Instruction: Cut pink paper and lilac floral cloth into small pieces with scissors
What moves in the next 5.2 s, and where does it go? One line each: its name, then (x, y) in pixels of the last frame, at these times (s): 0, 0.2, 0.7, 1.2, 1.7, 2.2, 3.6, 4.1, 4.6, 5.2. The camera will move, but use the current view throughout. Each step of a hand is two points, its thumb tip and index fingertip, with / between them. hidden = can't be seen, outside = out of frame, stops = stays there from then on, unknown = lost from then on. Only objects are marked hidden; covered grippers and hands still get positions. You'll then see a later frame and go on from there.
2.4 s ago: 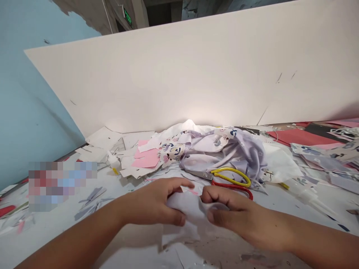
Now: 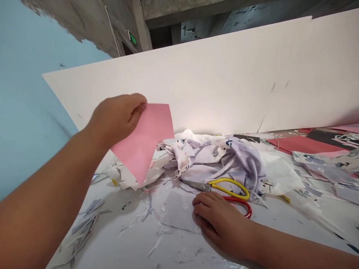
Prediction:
large pink paper sheet: (143, 140) (132, 128) (165, 192) (199, 186) (199, 182) (213, 200) hidden (181, 207) (192, 200) (193, 200)
left hand: (139, 107)/(143, 111) (109, 86)/(121, 86) (152, 136)/(152, 141) (194, 152)/(199, 142) (170, 195)/(175, 197) (169, 195)/(176, 196) (165, 187)/(170, 190) (168, 203)/(170, 201) (170, 200)/(171, 204) (171, 211)/(176, 208)
right hand: (205, 224)/(198, 224) (205, 223)/(196, 222) (213, 177)/(201, 159) (210, 183)/(208, 182) (211, 181)/(210, 178) (224, 183)/(220, 182) unknown

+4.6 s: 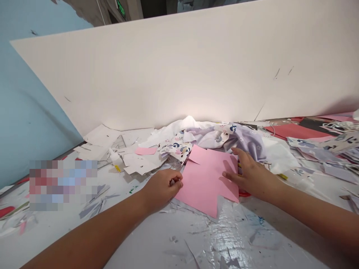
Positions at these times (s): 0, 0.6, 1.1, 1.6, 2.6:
left hand: (180, 181)/(181, 185) (182, 192)/(185, 189) (173, 179)/(176, 183) (174, 179)/(175, 183) (183, 187)/(187, 180)
right hand: (225, 170)/(231, 150) (225, 174)/(228, 158) (226, 174)/(229, 158) unknown

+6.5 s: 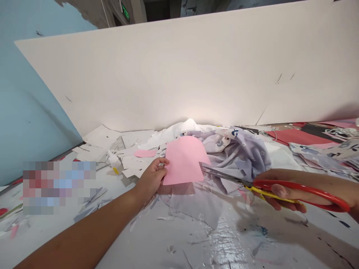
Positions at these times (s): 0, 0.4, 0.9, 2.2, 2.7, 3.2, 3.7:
large pink paper sheet: (186, 159) (184, 159) (184, 152) (182, 152) (182, 158) stops
red and yellow scissors: (258, 186) (239, 176) (225, 166) (216, 171) stops
left hand: (168, 171)/(170, 164) (168, 168)/(169, 164) (156, 158)/(167, 162) (178, 171)/(176, 186) (180, 173)/(177, 192) (180, 173)/(175, 191) (177, 170)/(172, 186)
right hand: (268, 185)/(263, 203) (243, 171)/(260, 198) (231, 155)/(241, 183) (219, 164)/(222, 189) (221, 161)/(221, 190) unknown

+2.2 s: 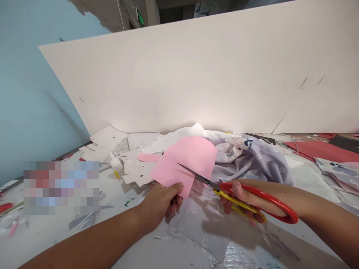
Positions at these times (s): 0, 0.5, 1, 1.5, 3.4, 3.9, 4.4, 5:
large pink paper sheet: (186, 162) (186, 169) (186, 168) (184, 167) (186, 173) (187, 174) stops
red and yellow scissors: (225, 191) (224, 190) (223, 191) (223, 192) hidden hidden (213, 194) (211, 195)
left hand: (181, 183)/(178, 202) (182, 186)/(178, 209) (183, 186)/(176, 207) (179, 183)/(173, 201) (178, 192)/(171, 208) (177, 188)/(169, 204) (178, 189)/(171, 199) (171, 180)/(169, 193)

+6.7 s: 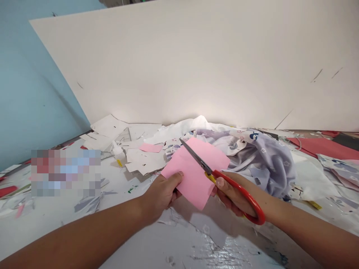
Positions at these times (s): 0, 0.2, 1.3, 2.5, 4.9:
large pink paper sheet: (197, 166) (197, 161) (202, 159) (205, 162) (228, 146)
red and yellow scissors: (216, 176) (223, 166) (216, 188) (242, 159) (300, 136)
small pink paper strip: hidden hidden (202, 210) (203, 210) (207, 215)
left hand: (181, 173)/(175, 190) (185, 173)/(179, 192) (183, 191)/(179, 194) (187, 176)/(187, 166) (188, 188)/(191, 183)
right hand: (212, 179)/(223, 196) (209, 188)/(221, 184) (218, 210)/(225, 204) (228, 162)/(235, 165) (256, 143)/(271, 150)

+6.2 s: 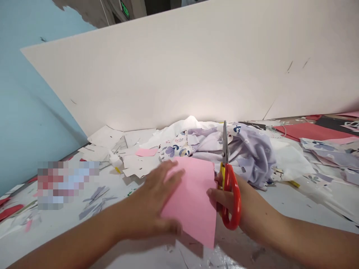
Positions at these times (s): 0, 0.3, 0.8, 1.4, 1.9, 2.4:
large pink paper sheet: (192, 198) (185, 216) (166, 220) (168, 222) (181, 216) (196, 213)
red and yellow scissors: (227, 170) (236, 198) (232, 181) (207, 177) (211, 160) (216, 159)
small pink paper strip: (140, 211) (127, 223) (127, 223) (127, 223) (127, 223) hidden
left hand: (186, 221)/(181, 167) (163, 238)/(166, 186) (140, 250)/(149, 201) (167, 200)/(161, 165) (172, 182)/(171, 180) (181, 179)/(179, 180)
right hand: (210, 191)/(218, 188) (221, 236)/(220, 229) (220, 199)/(224, 200) (217, 195)/(218, 187) (206, 175)/(213, 168) (212, 187)/(219, 169)

